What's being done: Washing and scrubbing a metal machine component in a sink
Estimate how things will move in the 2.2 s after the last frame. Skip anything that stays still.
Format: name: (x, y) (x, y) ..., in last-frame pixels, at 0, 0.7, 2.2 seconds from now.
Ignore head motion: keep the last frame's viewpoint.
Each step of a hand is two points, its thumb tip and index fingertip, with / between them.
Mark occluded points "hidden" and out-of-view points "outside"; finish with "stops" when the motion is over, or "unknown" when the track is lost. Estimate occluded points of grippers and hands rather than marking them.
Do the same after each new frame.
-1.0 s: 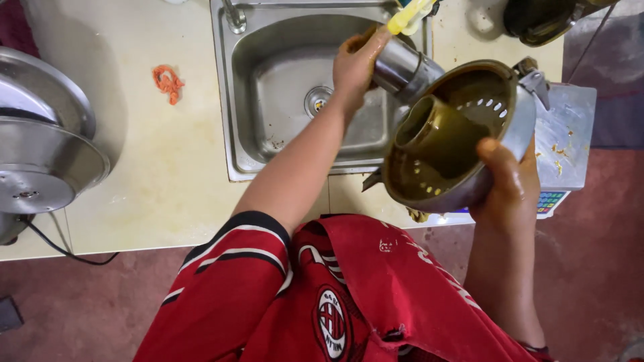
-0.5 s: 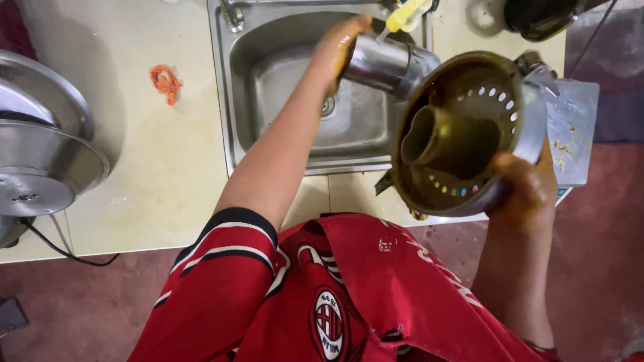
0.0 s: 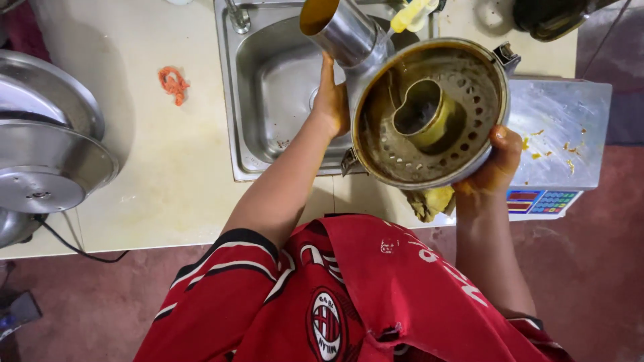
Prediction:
round metal juicer component with spout: (423, 109) (435, 142) (457, 152)
left hand: (325, 48)/(380, 67) (358, 87)/(363, 98) (378, 24)/(394, 27)
right hand: (495, 132)/(469, 100) (512, 149)/(490, 112) (555, 162)/(527, 121)

